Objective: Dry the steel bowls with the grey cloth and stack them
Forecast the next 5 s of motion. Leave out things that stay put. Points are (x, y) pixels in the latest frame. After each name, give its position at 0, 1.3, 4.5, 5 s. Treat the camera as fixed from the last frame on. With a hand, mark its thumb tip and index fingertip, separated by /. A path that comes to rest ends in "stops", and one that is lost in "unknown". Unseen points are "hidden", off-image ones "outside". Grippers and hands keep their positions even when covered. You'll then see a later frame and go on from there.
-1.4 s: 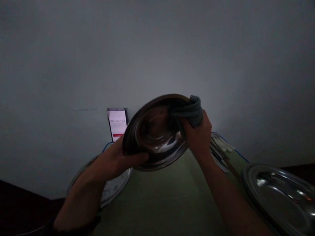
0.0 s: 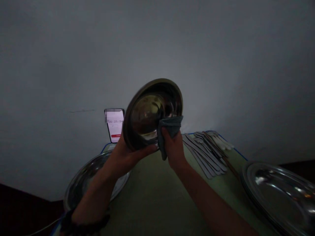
small steel bowl: (153, 116) (158, 119) (158, 134) (158, 137)
grey cloth: (169, 131) (167, 132) (165, 135) (159, 141)
left hand: (155, 146)/(151, 121) (165, 147)/(150, 120) (142, 121)/(146, 113) unknown
right hand: (164, 126)/(166, 122) (158, 131)/(171, 122) (166, 143)/(162, 141) (155, 141)/(150, 138)

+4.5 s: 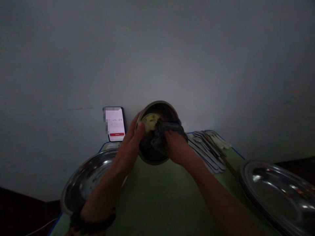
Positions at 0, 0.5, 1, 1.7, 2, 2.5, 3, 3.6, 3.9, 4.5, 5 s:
small steel bowl: (158, 132) (158, 135) (159, 138) (153, 134) (137, 124) (151, 143) (151, 145) (144, 164) (149, 163) (157, 142) (162, 149)
grey cloth: (165, 134) (160, 139) (162, 143) (140, 144) (152, 138) (173, 143) (196, 106) (153, 148) (162, 143) (185, 132) (185, 131)
right hand: (166, 142)/(161, 140) (155, 140)/(150, 137) (159, 153)/(159, 151) (144, 153)/(135, 152) (157, 152)/(147, 143) (171, 150)/(164, 151) (194, 105)/(188, 105) (148, 135)/(147, 133) (153, 132)/(156, 139) (176, 116)/(170, 124) (179, 116)/(172, 122)

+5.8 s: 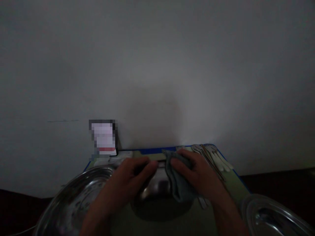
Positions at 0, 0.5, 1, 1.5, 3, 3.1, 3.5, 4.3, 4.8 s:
small steel bowl: (160, 190) (153, 200) (153, 170) (155, 200) (142, 194) (147, 203) (149, 203) (147, 167) (148, 187)
grey cloth: (178, 177) (171, 180) (192, 167) (183, 183) (180, 170) (183, 171) (181, 172) (193, 148) (168, 153)
left hand: (158, 162)/(151, 179) (150, 165)/(142, 185) (119, 150)/(124, 155) (144, 164)/(141, 180) (121, 160)/(122, 164) (127, 170)/(128, 171) (136, 158)/(136, 171) (134, 150)/(137, 160) (139, 157)/(141, 178)
right hand: (169, 159)/(170, 166) (163, 165)/(161, 167) (184, 143)/(176, 144) (174, 163)/(172, 167) (170, 156)/(172, 163) (171, 158)/(173, 165) (170, 156)/(169, 159) (212, 140)/(194, 133) (156, 176)/(151, 150)

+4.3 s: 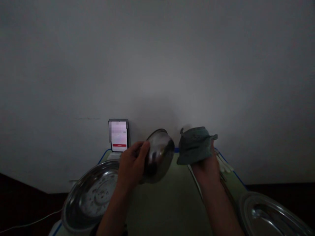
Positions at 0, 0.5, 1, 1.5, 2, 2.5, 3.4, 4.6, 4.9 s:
small steel bowl: (158, 156) (160, 168) (150, 147) (169, 161) (165, 152) (158, 139) (163, 154) (167, 131) (162, 134)
grey cloth: (196, 145) (176, 142) (172, 147) (178, 139) (189, 142) (177, 143) (167, 143) (176, 142) (186, 145)
left hand: (149, 142)/(149, 151) (154, 146)/(155, 162) unknown
right hand: (211, 138)/(197, 132) (167, 158)/(164, 140) (177, 149)/(178, 132) (172, 156)/(169, 136) (192, 141)/(185, 131) (180, 153)/(184, 134) (155, 163)/(150, 144) (162, 159)/(182, 136) (179, 157)/(198, 135)

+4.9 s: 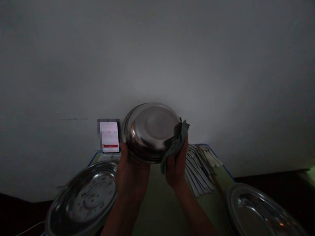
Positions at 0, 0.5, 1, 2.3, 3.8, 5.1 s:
small steel bowl: (153, 133) (162, 149) (152, 164) (155, 182) (154, 168) (155, 167)
grey cloth: (176, 143) (189, 134) (157, 145) (170, 149) (183, 145) (180, 136)
left hand: (126, 141)/(136, 131) (142, 138)/(147, 154) (134, 137)/(148, 155) (147, 149)/(147, 161) (135, 146)/(135, 150) (132, 139)/(135, 150)
right hand: (170, 156)/(188, 133) (191, 140)/(183, 131) (159, 153)/(154, 137) (171, 148)/(166, 149) (179, 139)/(171, 142) (182, 137)/(175, 137)

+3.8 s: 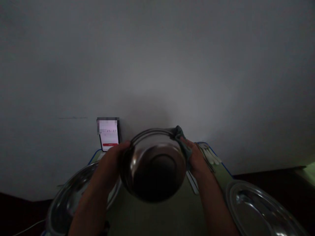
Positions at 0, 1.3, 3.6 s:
small steel bowl: (154, 166) (154, 165) (143, 133)
grey cloth: (182, 143) (179, 135) (156, 142)
left hand: (135, 144)/(134, 149) (132, 137)/(134, 148) (128, 136)/(147, 135)
right hand: (178, 137)/(170, 141) (181, 135)/(174, 135) (149, 154)/(158, 131)

